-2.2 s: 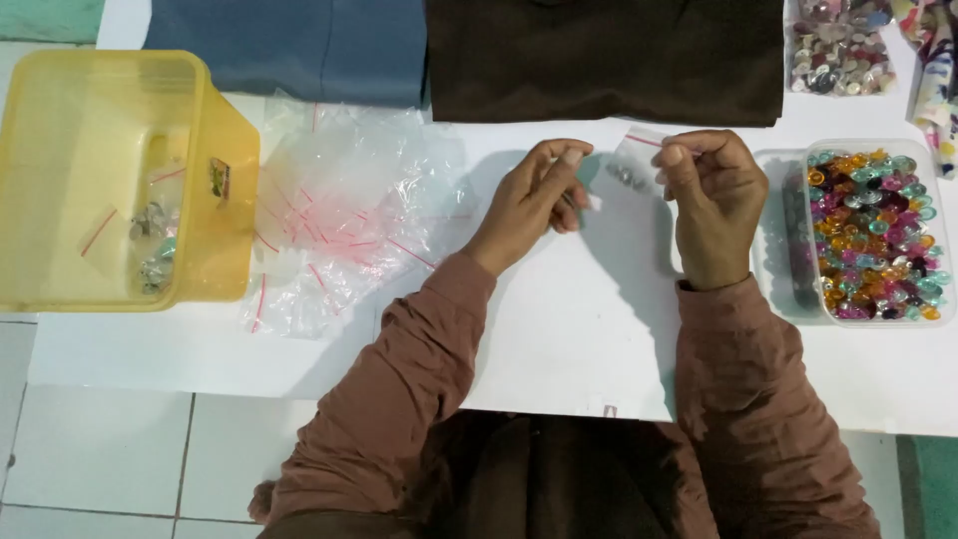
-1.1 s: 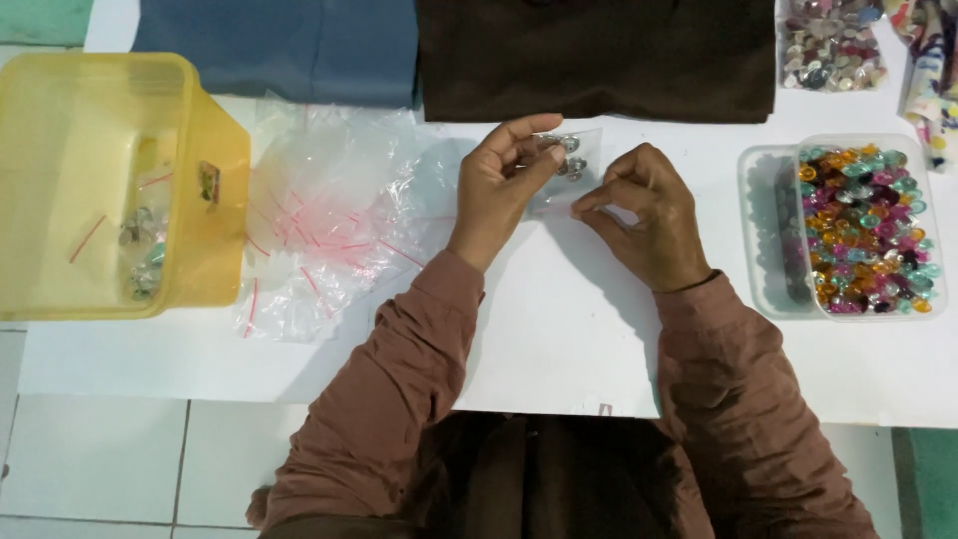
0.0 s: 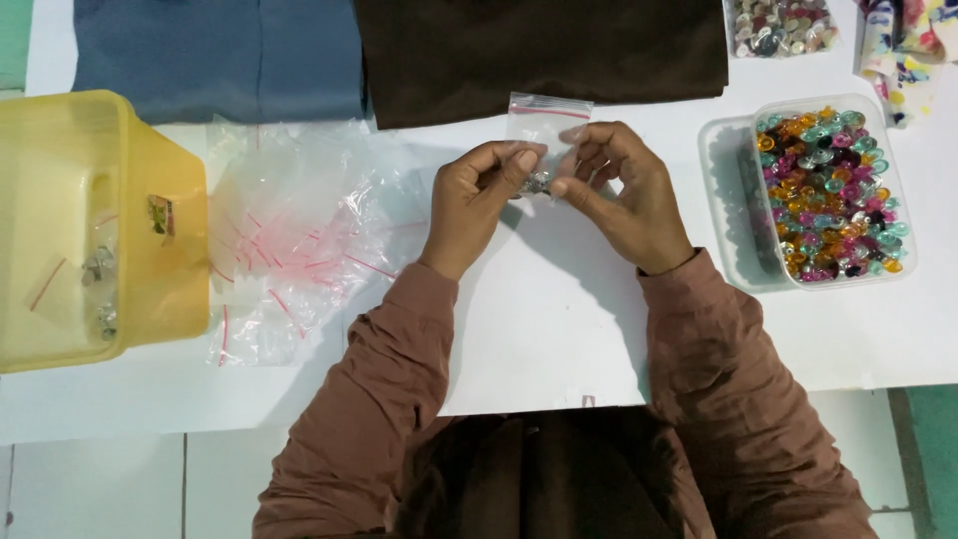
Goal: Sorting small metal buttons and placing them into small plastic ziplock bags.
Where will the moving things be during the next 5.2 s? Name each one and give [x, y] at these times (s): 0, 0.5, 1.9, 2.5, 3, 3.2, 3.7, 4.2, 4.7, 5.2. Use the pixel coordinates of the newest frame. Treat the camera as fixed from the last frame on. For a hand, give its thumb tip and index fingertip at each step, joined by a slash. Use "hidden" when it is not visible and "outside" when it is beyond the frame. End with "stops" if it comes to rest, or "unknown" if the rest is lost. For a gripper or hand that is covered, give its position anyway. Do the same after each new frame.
small ziplock bag of metal buttons: [545, 145] [544, 146] [109, 299] hidden hidden hidden hidden hidden hidden hidden
left hand: [529, 156]/[540, 153] [534, 155]/[531, 135] [430, 269]/[360, 182] [759, 287]/[788, 239] [747, 284]/[779, 240] [749, 283]/[773, 240] [707, 193]/[729, 174] [782, 201]/[815, 181] [773, 263]/[787, 256] [773, 263]/[787, 261]
right hand: [547, 185]/[566, 141] [548, 187]/[551, 160] [508, 262]/[498, 218] [801, 137]/[802, 112] [794, 171]/[787, 147] [865, 203]/[838, 152] [917, 221]/[910, 171] [905, 257]/[903, 203] [882, 264]/[824, 231] [906, 151]/[885, 135]

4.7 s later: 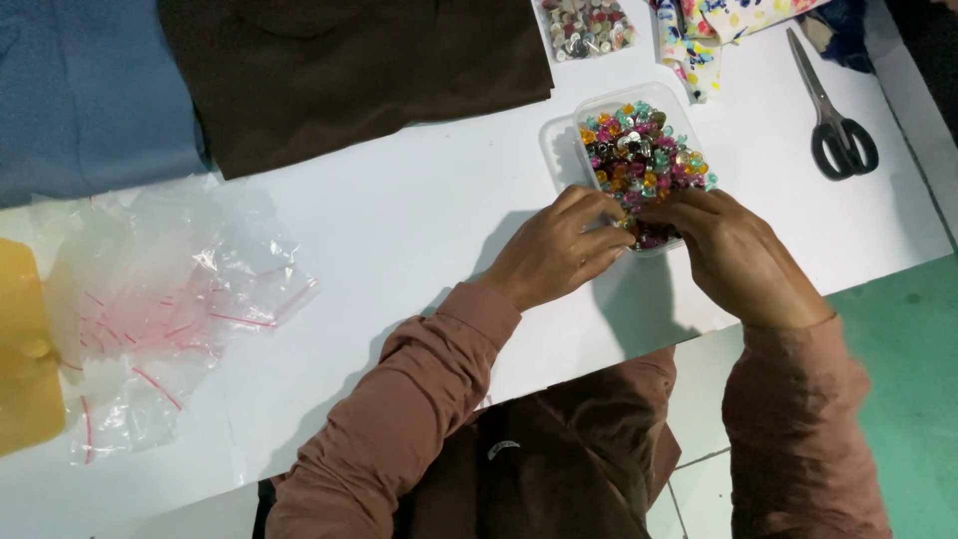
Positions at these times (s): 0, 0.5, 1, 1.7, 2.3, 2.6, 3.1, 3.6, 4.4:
right hand: [691, 233]/[646, 215] [681, 143]/[665, 134] [606, 122]/[611, 117] [720, 195]/[699, 158] [677, 191]/[662, 161] [689, 155]/[669, 137] [664, 157]/[638, 124] [649, 191]/[632, 164] [666, 180]/[644, 154]

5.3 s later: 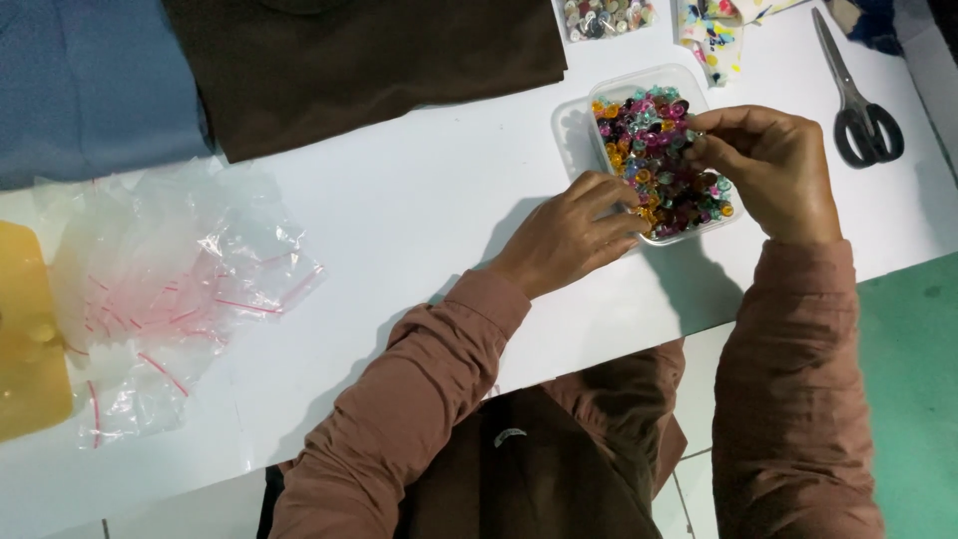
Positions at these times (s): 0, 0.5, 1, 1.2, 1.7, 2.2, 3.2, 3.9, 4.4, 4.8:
left hand: [632, 238]/[640, 229] [630, 237]/[640, 229] [625, 223]/[643, 202] [613, 143]/[619, 114] [611, 115]/[620, 128] [643, 121]/[654, 112] [631, 133]/[638, 145] [637, 147]/[650, 143] [440, 188]/[443, 188] [420, 185]/[434, 181]
right hand: [697, 147]/[696, 123] [677, 180]/[675, 153] [686, 154]/[687, 141] [720, 132]/[706, 109] [675, 173]/[673, 152] [697, 143]/[695, 142] [675, 187]/[668, 162] [696, 164]/[696, 160] [461, 229]/[457, 221] [502, 204]/[492, 188]

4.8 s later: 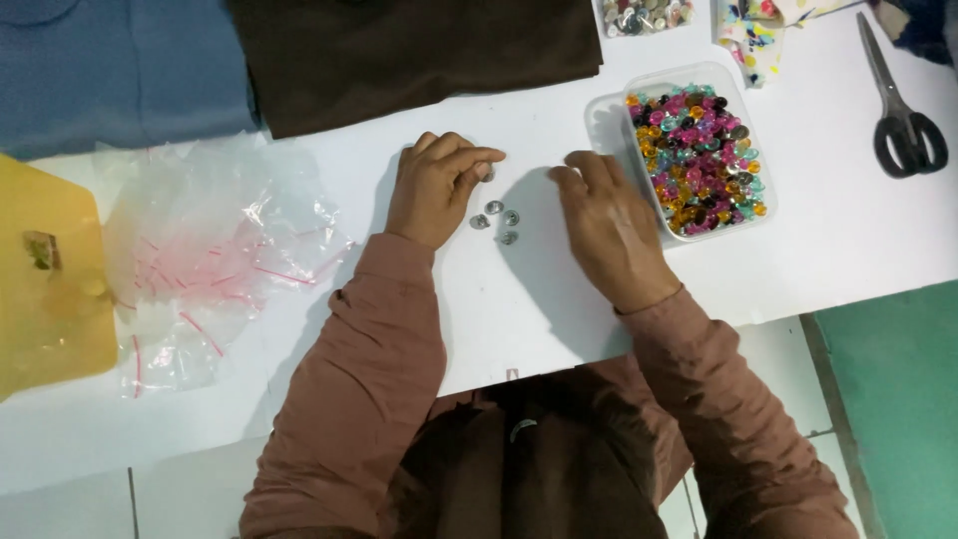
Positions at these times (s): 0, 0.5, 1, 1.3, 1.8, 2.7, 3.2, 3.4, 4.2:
small silver metal button: hidden hidden hidden hidden hidden [747, 144] [635, 172] [579, 184] [518, 173]
left hand: [488, 165]/[502, 162] [483, 162]/[506, 153] [608, 190]/[622, 149] [682, 140]/[686, 149] [677, 127]/[678, 144] [680, 130]/[686, 142] [540, 161]/[536, 154] [483, 184]/[481, 179] [521, 225]/[511, 130]
right hand: [568, 189]/[558, 172] [597, 204]/[588, 190] [675, 178]/[662, 163] [733, 168]/[721, 139] [735, 161]/[729, 141] [756, 142]/[762, 123] [640, 168]/[637, 154] [584, 181]/[575, 168] [526, 182]/[513, 166]

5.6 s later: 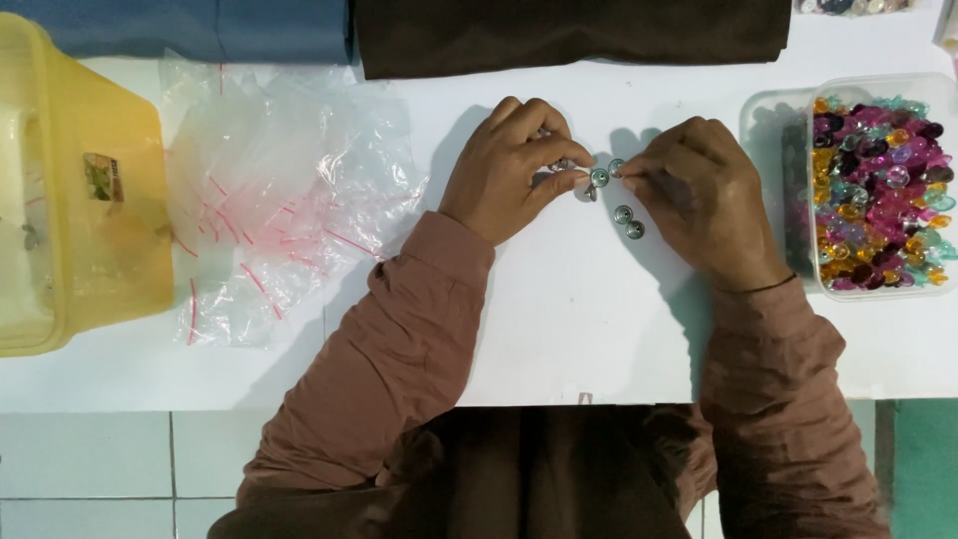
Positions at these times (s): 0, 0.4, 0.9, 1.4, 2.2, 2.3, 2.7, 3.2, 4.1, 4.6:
small silver metal button: [623, 214] [623, 214] [623, 214] [623, 214] [606, 216] [597, 206] [569, 176] stops
small silver metal button: [635, 229] [635, 229] [635, 229] [635, 229] [622, 220] [615, 204] [608, 199] stops
small silver metal button: [615, 168] [614, 169] [625, 169] [637, 170] [620, 169] [620, 169] hidden hidden [622, 174] hidden
left hand: [584, 172]/[581, 167] [591, 198]/[579, 192] [579, 167]/[575, 164] [570, 163]/[574, 161] [579, 207]/[593, 155] [581, 206]/[593, 150] [582, 202]/[590, 154] [581, 190]/[579, 176] [576, 194]/[594, 154] [577, 192]/[598, 151]
right hand: [629, 174]/[632, 173] [630, 179]/[626, 162] [614, 183]/[608, 167] [652, 175]/[647, 147] [619, 239]/[618, 205] [614, 215]/[613, 194] [614, 184]/[618, 173] [610, 191]/[618, 185] [630, 187]/[622, 164] [631, 174]/[616, 159]

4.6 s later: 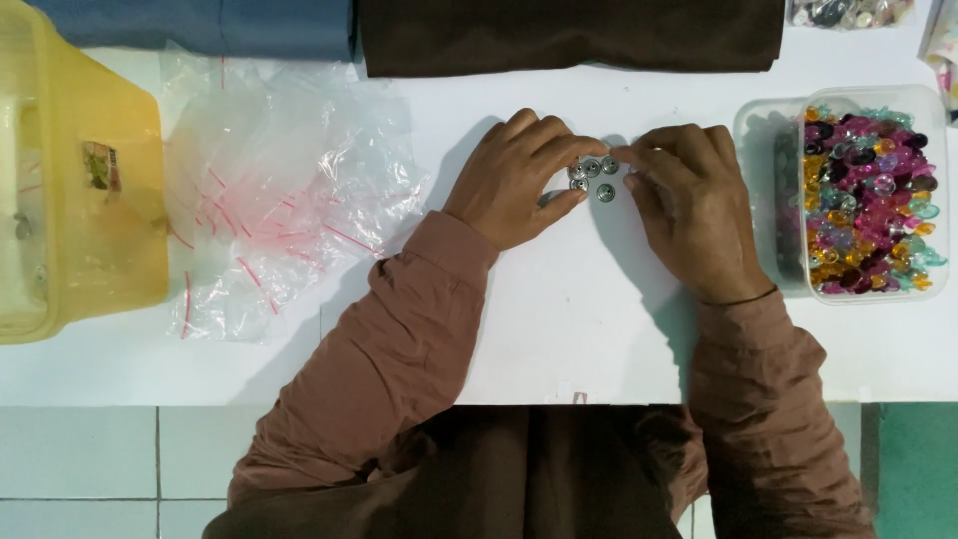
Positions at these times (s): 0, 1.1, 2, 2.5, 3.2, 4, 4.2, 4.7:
small silver metal button: hidden [643, 168] hidden hidden [645, 165] [635, 171] [631, 175] [631, 184]
right hand: [633, 173]/[618, 157] [649, 168]/[649, 158] [622, 180]/[622, 172] [610, 184]/[603, 162] [607, 186]/[586, 173] [642, 188]/[636, 155] [627, 189]/[623, 161] [613, 196]/[613, 162]

